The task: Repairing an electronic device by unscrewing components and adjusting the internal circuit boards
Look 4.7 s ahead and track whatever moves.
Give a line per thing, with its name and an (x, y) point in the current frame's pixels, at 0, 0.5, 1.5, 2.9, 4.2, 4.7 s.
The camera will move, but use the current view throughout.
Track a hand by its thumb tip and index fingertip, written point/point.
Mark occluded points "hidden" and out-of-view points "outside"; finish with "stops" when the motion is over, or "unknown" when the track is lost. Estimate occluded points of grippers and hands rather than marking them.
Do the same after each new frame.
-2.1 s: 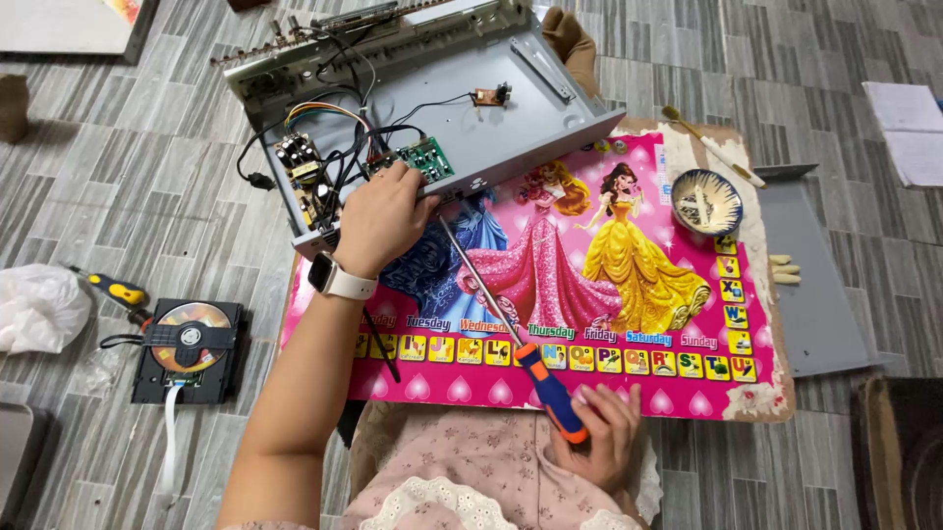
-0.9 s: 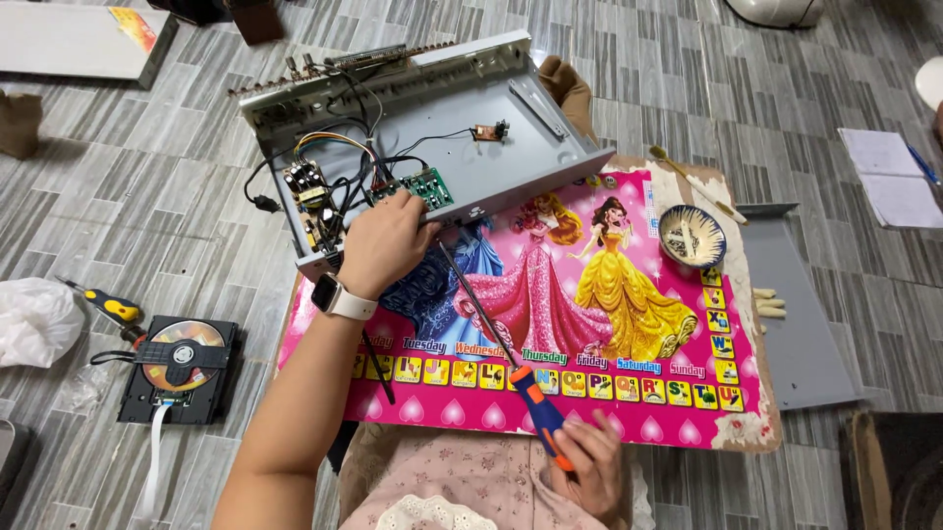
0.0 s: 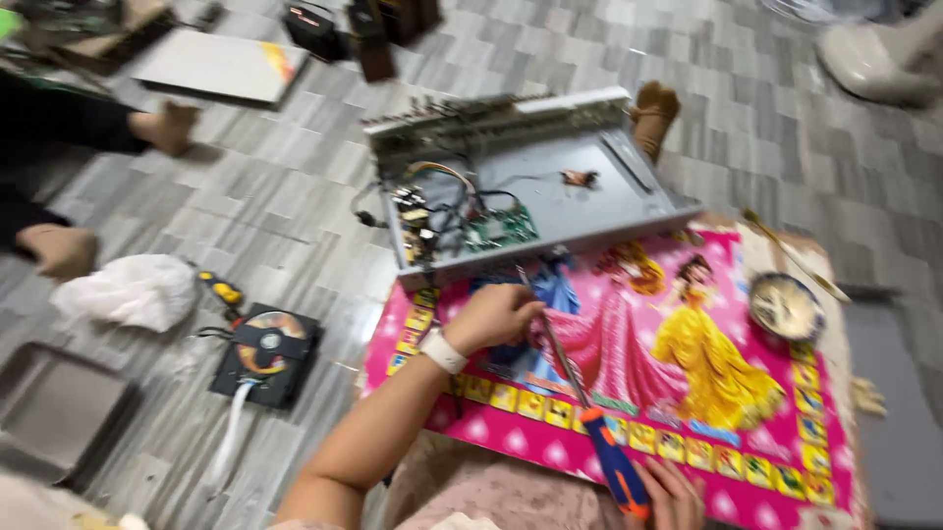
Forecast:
blue and orange long screwdriver: (592, 418) (590, 417) (573, 418) stops
left hand: (537, 307)/(526, 324) (528, 284)/(534, 282) (514, 279)/(514, 266) (505, 276)/(514, 263) stops
right hand: (621, 499)/(638, 466) (620, 483)/(632, 477) (585, 503)/(616, 478) (577, 496)/(610, 468) (675, 478)/(781, 461) (599, 492)/(634, 461)

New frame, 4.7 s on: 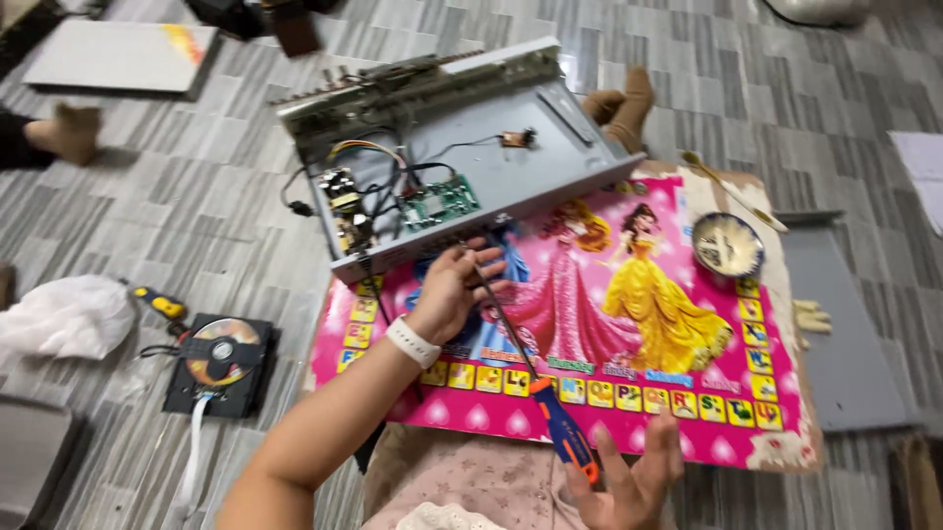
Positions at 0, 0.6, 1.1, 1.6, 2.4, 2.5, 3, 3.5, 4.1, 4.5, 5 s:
blue and orange long screwdriver: (541, 389) (545, 391) (544, 392) (542, 390) (546, 409) (544, 391) (539, 396) (540, 394) (545, 393) (548, 390) (561, 381)
left hand: (468, 253)/(481, 242) (471, 255)/(484, 247) (470, 255)/(484, 246) (469, 253)/(480, 243) (474, 272)/(486, 262) (478, 260)/(491, 257) (469, 257)/(482, 247) stops
right hand: (569, 464)/(600, 431) (561, 442)/(573, 419) (567, 452)/(573, 447) (579, 426)/(591, 419) (657, 487)/(650, 483) (590, 452)/(595, 413) (575, 480)/(586, 450) (571, 483)/(587, 461) (573, 480)/(607, 461) (581, 475)/(605, 437) unknown

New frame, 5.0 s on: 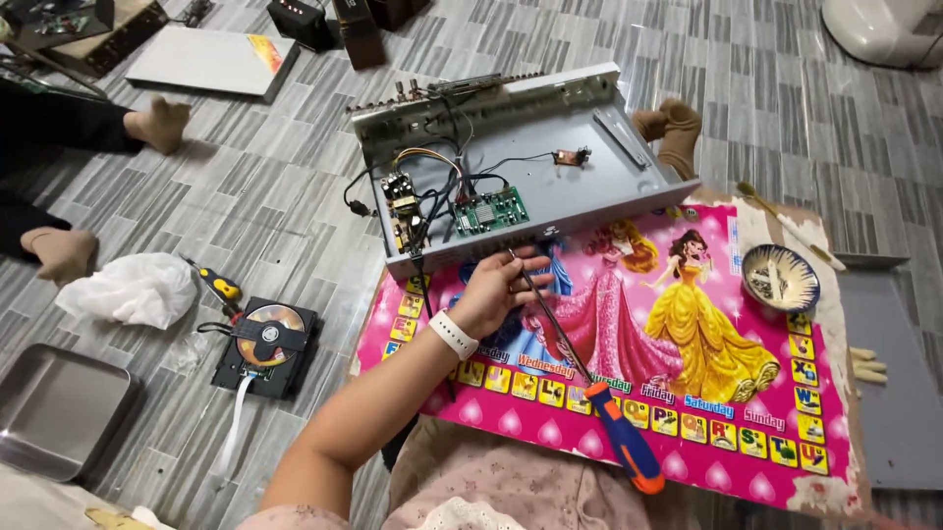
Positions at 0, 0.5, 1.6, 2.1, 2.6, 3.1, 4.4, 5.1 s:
blue and orange long screwdriver: (598, 395) (591, 406) (602, 401) (591, 404) (594, 401) (593, 405) (641, 420) (719, 431)
left hand: (517, 258)/(528, 250) (522, 265)/(534, 257) (525, 257)/(539, 252) (523, 258)/(538, 256) (517, 256)/(532, 253) (519, 260)/(535, 256) (516, 263)/(525, 261) (805, 292)/(804, 286)

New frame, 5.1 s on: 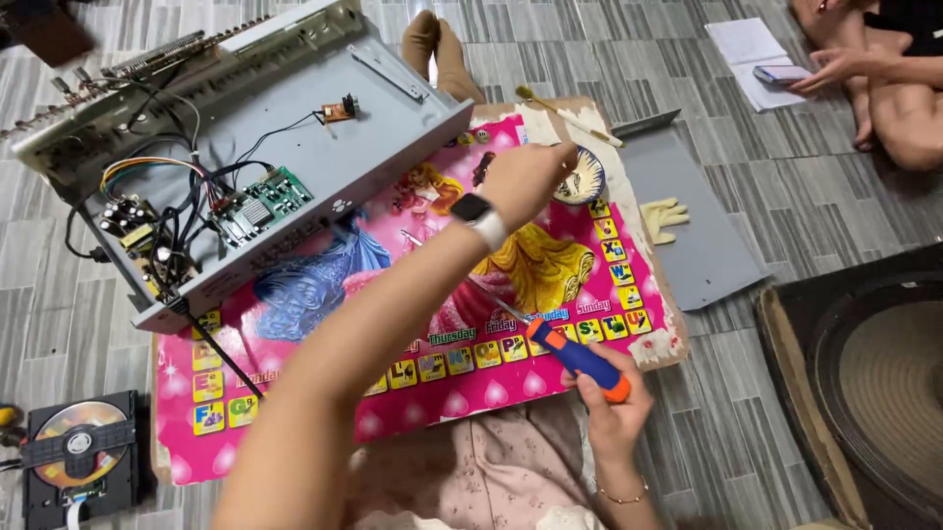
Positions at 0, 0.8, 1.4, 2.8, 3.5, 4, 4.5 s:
blue and orange long screwdriver: (539, 331) (480, 333) (424, 374) (398, 387) (409, 374) stops
left hand: (564, 173)/(561, 167) outside (237, 271)/(225, 245) (236, 253)/(233, 247) (286, 278)/(295, 269) (291, 270)/(304, 258) (277, 264)/(300, 256)
right hand: (582, 378)/(594, 348) (506, 387)/(513, 336) (463, 428)/(447, 382) (436, 432)/(433, 400) (442, 418)/(434, 406) (455, 453)/(469, 412) (448, 451)/(473, 402)

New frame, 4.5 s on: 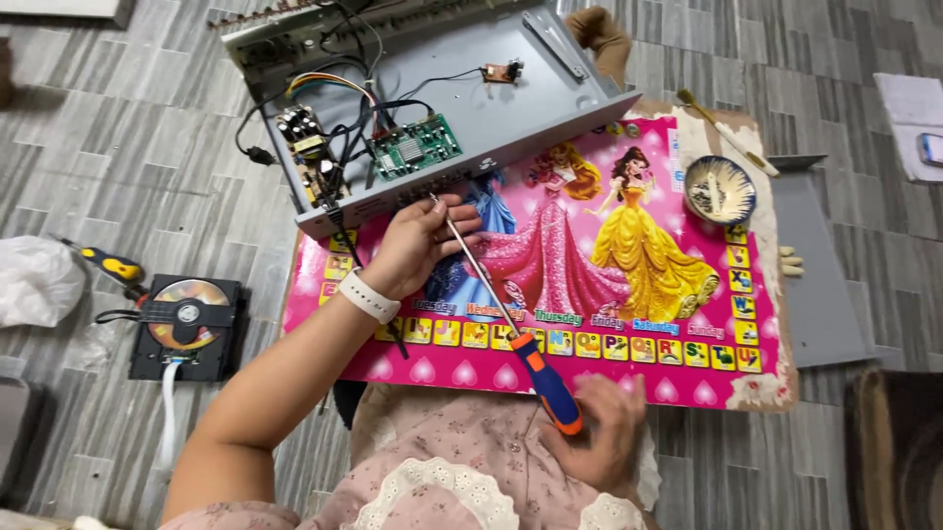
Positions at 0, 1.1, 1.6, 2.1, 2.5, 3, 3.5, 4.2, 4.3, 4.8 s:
right hand: (539, 425)/(583, 388) (532, 430)/(563, 382) (536, 416)/(556, 386) (551, 407)/(572, 392) (535, 423)/(561, 388) (524, 435)/(561, 387) (530, 426)/(543, 409) (535, 422)/(541, 419) (538, 420)/(541, 418) (517, 441)/(555, 395)

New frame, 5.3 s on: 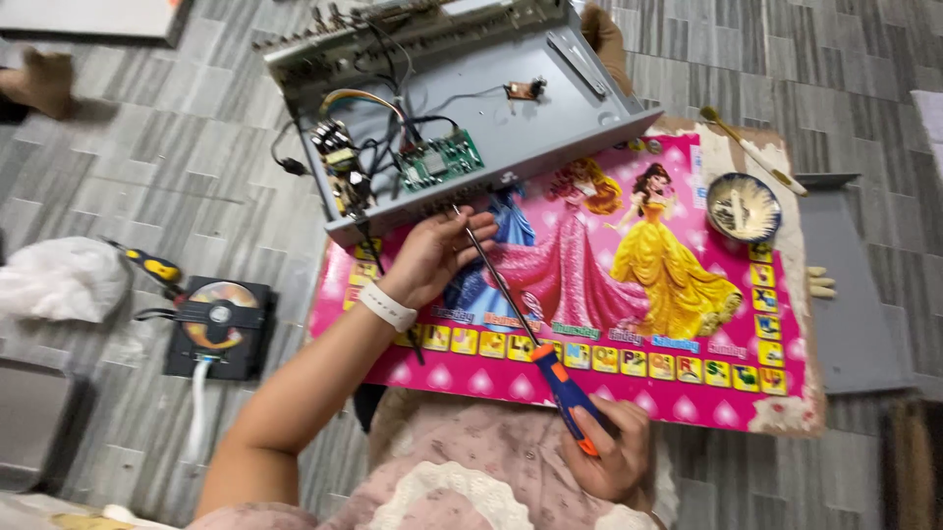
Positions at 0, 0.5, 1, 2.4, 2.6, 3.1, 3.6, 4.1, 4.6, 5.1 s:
blue and orange long screwdriver: (545, 355) (550, 359) (545, 353) (560, 347) (557, 355) (550, 358) (544, 366) (557, 376) (771, 345) hidden
left hand: (460, 216)/(472, 212) (466, 220)/(478, 220) (468, 214)/(481, 216) (477, 224)/(489, 225) (473, 225)/(487, 220) (456, 217)/(480, 214) (458, 218)/(482, 212) (461, 223)/(471, 226) (470, 234)/(487, 225) (477, 235)/(489, 225)
right hand: (566, 428)/(577, 410) (557, 438)/(595, 397) (594, 392)/(594, 378) (579, 410)/(614, 381) (572, 417)/(604, 398) (571, 425)/(588, 397) (559, 440)/(570, 417) (580, 446)/(596, 426) (782, 439)/(835, 434) outside

